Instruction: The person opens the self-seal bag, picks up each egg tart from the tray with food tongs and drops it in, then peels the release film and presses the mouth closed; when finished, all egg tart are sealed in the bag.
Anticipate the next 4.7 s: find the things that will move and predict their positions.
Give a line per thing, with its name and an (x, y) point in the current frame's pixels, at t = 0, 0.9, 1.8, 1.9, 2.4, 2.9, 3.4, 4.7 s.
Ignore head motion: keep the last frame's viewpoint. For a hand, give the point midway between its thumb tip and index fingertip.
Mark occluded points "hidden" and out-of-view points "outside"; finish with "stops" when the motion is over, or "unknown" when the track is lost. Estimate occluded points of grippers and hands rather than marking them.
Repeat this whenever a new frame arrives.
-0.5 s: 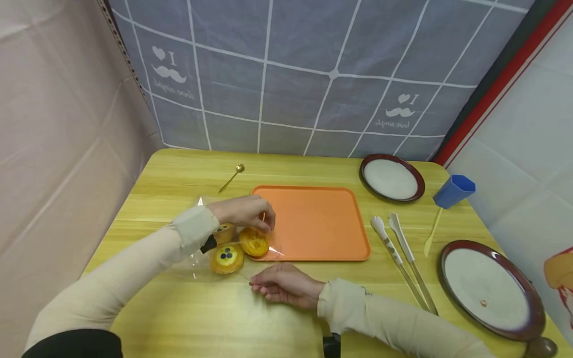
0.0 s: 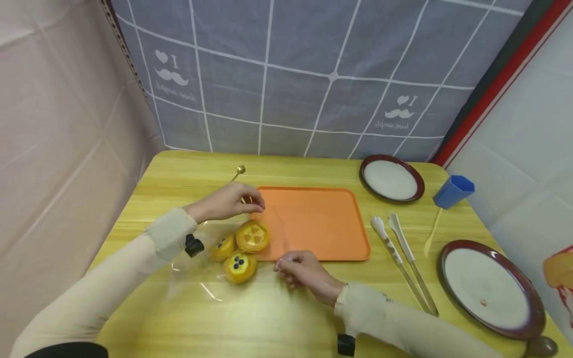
clear self-seal bag of egg tarts: (236, 250) (306, 231) (311, 242) (311, 241) (298, 252) stops
left hand: (262, 212) (258, 216) (272, 221) (275, 219) (282, 216) (278, 206) (282, 210) (282, 212)
right hand: (275, 270) (361, 214) (378, 210) (378, 208) (302, 216) (292, 205) (284, 203) (284, 209)

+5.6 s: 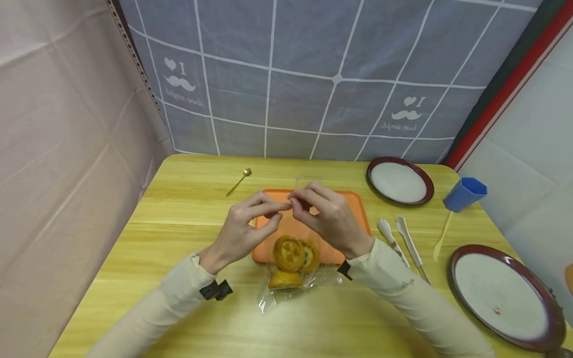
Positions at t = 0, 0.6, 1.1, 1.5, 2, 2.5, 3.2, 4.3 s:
thin translucent release film strip: hidden hidden hidden hidden hidden (324, 186) (403, 196) hidden
left hand: (283, 214) (282, 212) (282, 215) (285, 217) (285, 213) (270, 209) (259, 208) (263, 209)
right hand: (291, 204) (289, 209) (284, 210) (286, 209) (297, 201) (345, 182) (460, 191) (386, 178)

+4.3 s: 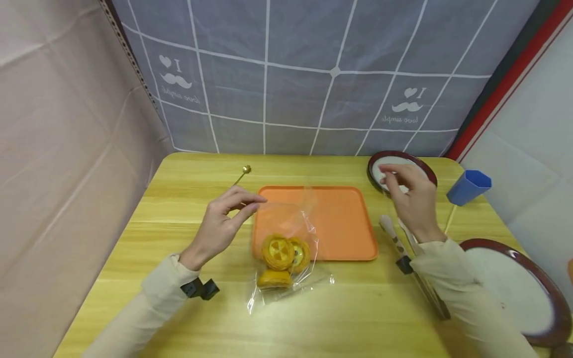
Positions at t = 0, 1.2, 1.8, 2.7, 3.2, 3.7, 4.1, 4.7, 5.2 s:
clear self-seal bag of egg tarts: (286, 248) (298, 241) (299, 240) (305, 238) (305, 240) (304, 241) (301, 243) (297, 248) (301, 250)
left hand: (260, 206) (260, 201) (258, 199) (256, 196) (256, 200) (263, 203) (266, 206) (266, 213) (267, 216)
right hand: (386, 171) (348, 197) (350, 196) (364, 198) (366, 201) (360, 203) (290, 205) (273, 216) (300, 219)

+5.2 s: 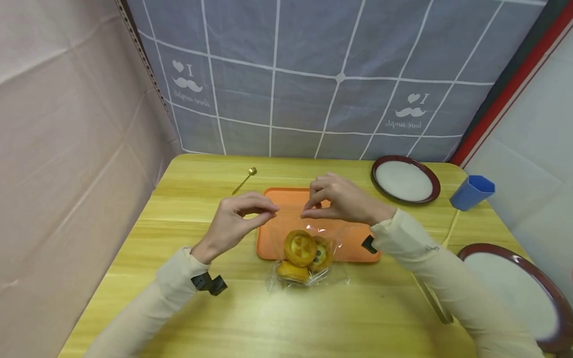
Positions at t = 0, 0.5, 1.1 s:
right hand: (305, 218) (354, 222) (388, 230)

